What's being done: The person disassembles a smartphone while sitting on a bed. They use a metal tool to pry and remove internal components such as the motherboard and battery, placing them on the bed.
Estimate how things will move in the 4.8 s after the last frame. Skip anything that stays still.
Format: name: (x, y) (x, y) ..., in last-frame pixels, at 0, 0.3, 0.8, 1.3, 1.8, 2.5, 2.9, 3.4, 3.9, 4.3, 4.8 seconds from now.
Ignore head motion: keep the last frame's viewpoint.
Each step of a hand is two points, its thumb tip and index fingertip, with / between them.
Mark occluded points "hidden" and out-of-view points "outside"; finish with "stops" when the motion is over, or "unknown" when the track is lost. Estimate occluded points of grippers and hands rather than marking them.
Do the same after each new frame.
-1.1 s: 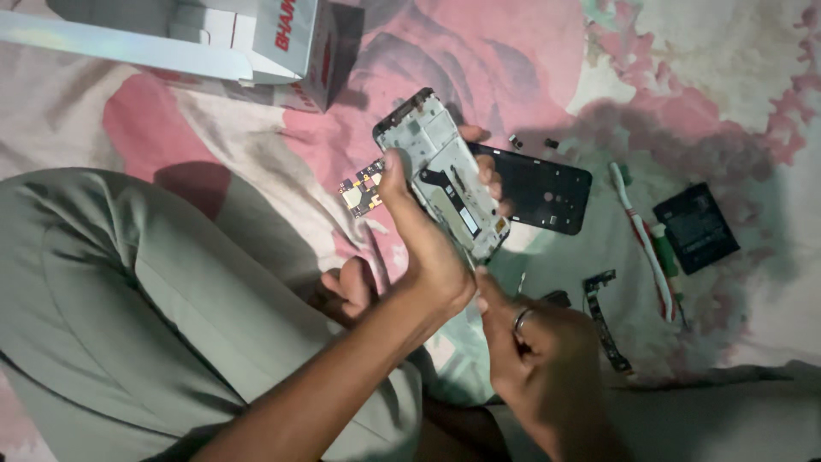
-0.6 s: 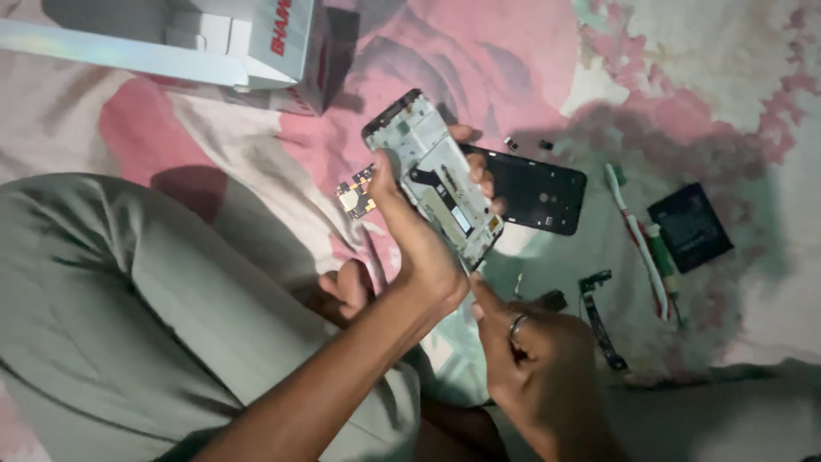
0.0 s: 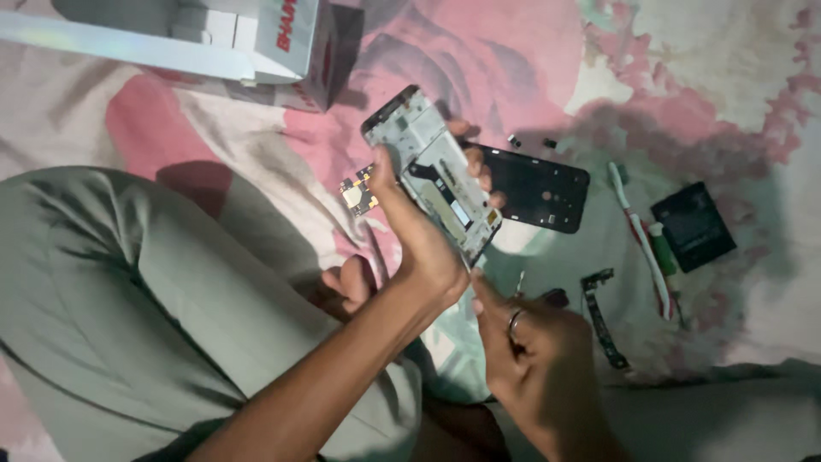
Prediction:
opened smartphone chassis: (432, 176) (434, 174) (418, 182) (410, 184) (412, 175) (420, 174) (420, 174) (419, 174) (423, 176) (445, 176) (464, 177)
thin metal pry tool: (471, 271) (471, 270) (480, 263) (476, 277) (474, 282) (476, 270) (478, 271) (477, 278) (475, 273) (508, 285) (538, 275)
left hand: (375, 147)/(465, 137) (379, 149)/(467, 135) (458, 192)/(445, 154) (462, 215)/(455, 202) (458, 211)/(444, 165) (452, 198)/(448, 159) (447, 193)/(448, 156) (447, 194)/(448, 156) (429, 172)/(449, 153) (430, 156)/(475, 152) (447, 152)/(507, 161)
right hand: (481, 303)/(473, 273) (482, 302)/(474, 273) (489, 303)/(486, 271) (486, 304)/(480, 272) (489, 308)/(479, 274) (489, 309)/(483, 279) (487, 310)/(481, 275) (485, 307)/(483, 274) (482, 308)/(474, 275) (509, 307)/(521, 270) (546, 301)/(565, 287)

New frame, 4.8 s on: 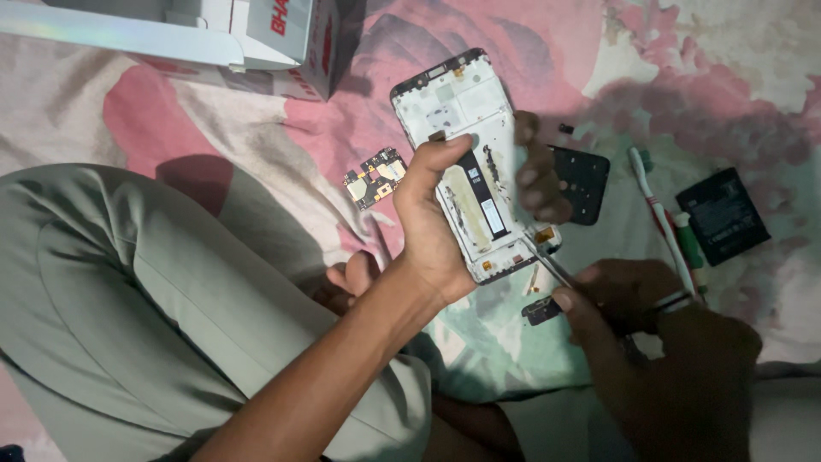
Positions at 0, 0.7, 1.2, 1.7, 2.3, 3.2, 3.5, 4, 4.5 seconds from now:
opened smartphone chassis: (475, 167) (477, 163) (490, 178) (499, 186) (482, 175) (495, 188) (491, 184) (503, 195) (505, 198)
thin metal pry tool: (554, 269) (518, 273) (503, 259) (504, 255) (491, 277) (502, 262) (496, 268) (495, 248) (501, 257)
left hand: (457, 141)/(521, 149) (408, 103)/(534, 143) (411, 112)/(545, 150) (426, 119)/(552, 162) (415, 115)/(536, 158) (431, 120)/(549, 163) (425, 122)/(540, 159) (443, 126)/(555, 174) (446, 131)/(553, 178)
right hand: (562, 297)/(583, 282) (534, 318)/(532, 281) (521, 314)/(513, 261) (514, 305)/(508, 255) (506, 319)/(496, 269) (508, 303)/(504, 258) stops

